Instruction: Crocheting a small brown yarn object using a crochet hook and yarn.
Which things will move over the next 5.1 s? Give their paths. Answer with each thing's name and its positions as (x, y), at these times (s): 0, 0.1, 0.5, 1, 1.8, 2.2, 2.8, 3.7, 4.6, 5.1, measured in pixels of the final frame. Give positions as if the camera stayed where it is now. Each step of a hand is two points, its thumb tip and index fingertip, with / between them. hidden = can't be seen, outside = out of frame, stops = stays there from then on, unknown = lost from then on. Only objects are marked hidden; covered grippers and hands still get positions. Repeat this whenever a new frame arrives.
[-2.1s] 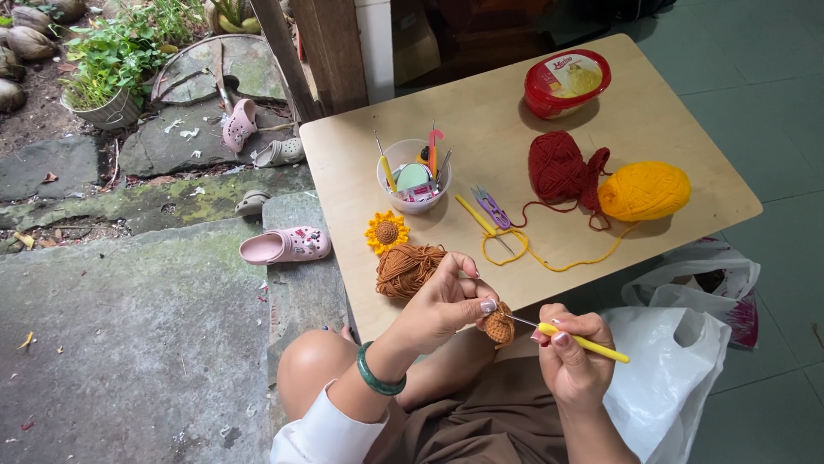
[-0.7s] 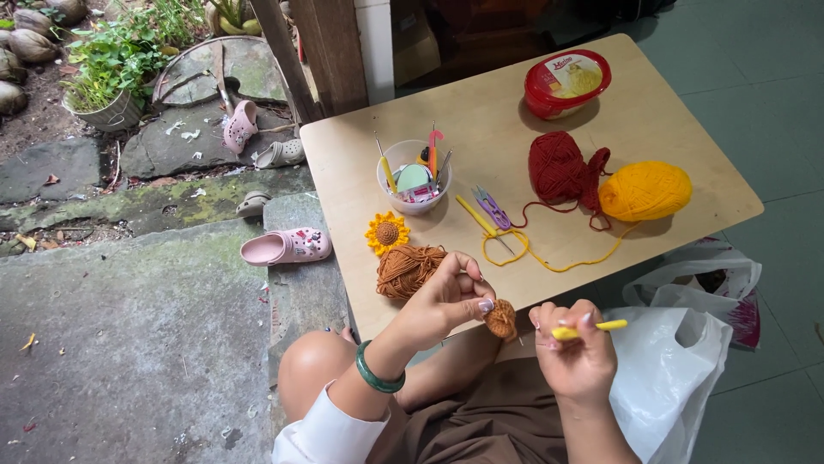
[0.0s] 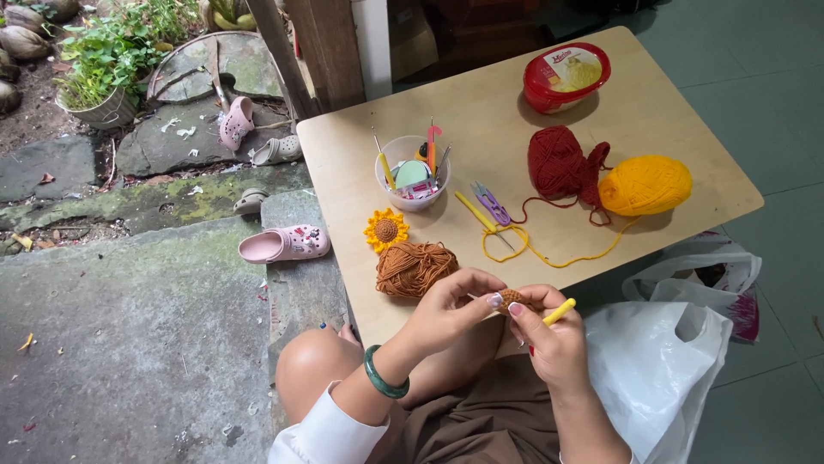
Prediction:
small round brown crocheted piece: (511, 300) (505, 305) (506, 287) (501, 298) (501, 292) (509, 293) (496, 310) stops
yellow-handled crochet hook: (546, 321) (541, 322) (547, 318) (543, 322) (539, 329) (544, 324) (534, 321) (531, 318) stops
left hand: (497, 299)/(502, 290) (496, 298)/(494, 303) (469, 271)/(490, 279) (485, 294)/(487, 296) (483, 298)/(479, 302) (490, 306)/(483, 304) (484, 300)/(481, 270) (490, 298)/(489, 287) (490, 304)/(486, 279) (498, 306)/(488, 271)
right hand: (516, 305)/(514, 303) (510, 308)/(508, 304) (518, 299)/(520, 295) (514, 300)/(512, 294) (514, 300)/(520, 299) (513, 309)/(505, 299) (509, 316)/(497, 314) (507, 312)/(501, 315) stops

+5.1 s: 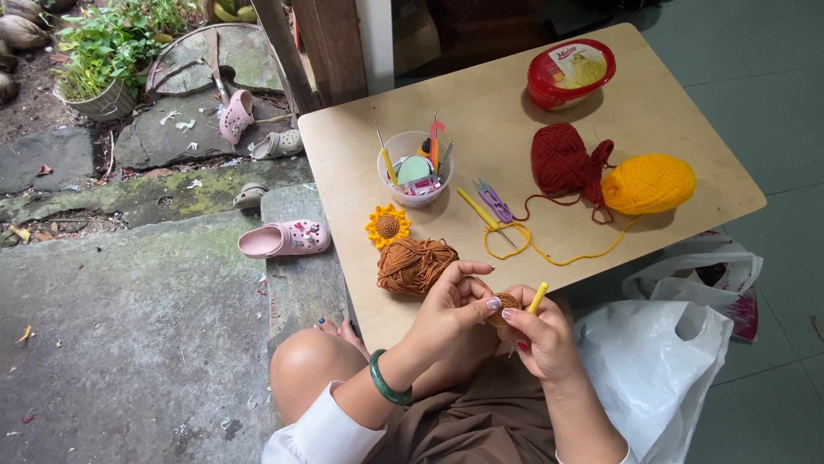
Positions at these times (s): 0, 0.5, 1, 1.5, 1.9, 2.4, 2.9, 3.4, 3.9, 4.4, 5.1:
small round brown crocheted piece: (502, 309) (497, 306) (500, 297) (505, 304) (499, 313) (494, 316) (517, 324) (510, 329) (493, 334) (495, 320) (505, 338)
yellow-handled crochet hook: (529, 314) (532, 317) (534, 319) (536, 317) (538, 326) (533, 339) (553, 340) (550, 342) (528, 344) (530, 339) (533, 357)
left hand: (499, 303)/(490, 268) (488, 293)/(483, 264) (481, 289)/(473, 263) (480, 289)/(481, 274) (496, 298)/(490, 308) (482, 297)/(481, 310) (498, 311)/(498, 323) (495, 313)/(496, 321) (479, 318)/(486, 318) (476, 307)/(478, 333) (485, 337)/(485, 346)
right hand: (504, 312)/(501, 313) (516, 304)/(503, 310) (540, 307)/(509, 304) (520, 308)/(502, 300) (512, 311)/(508, 320) (495, 328)/(495, 322) (530, 321)/(519, 321) (530, 321)/(521, 332) (498, 339)/(494, 338) (492, 334)/(491, 326) (513, 352)/(495, 334)

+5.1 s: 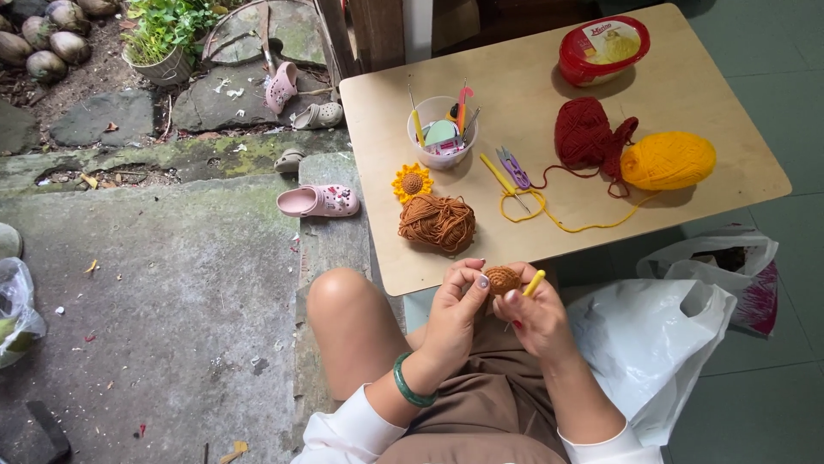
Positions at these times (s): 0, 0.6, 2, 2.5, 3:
small round brown crocheted piece: (502, 280) (510, 296) (505, 297) (506, 300) (499, 264)
left hand: (485, 278)/(484, 287) (492, 281)/(493, 293) (499, 288)/(499, 299) (501, 292)/(486, 273) (490, 269)/(483, 236)
right hand: (507, 289)/(494, 276) (527, 278)/(515, 293) (508, 291)/(505, 300) (517, 290)/(508, 303) (529, 255)/(515, 255)

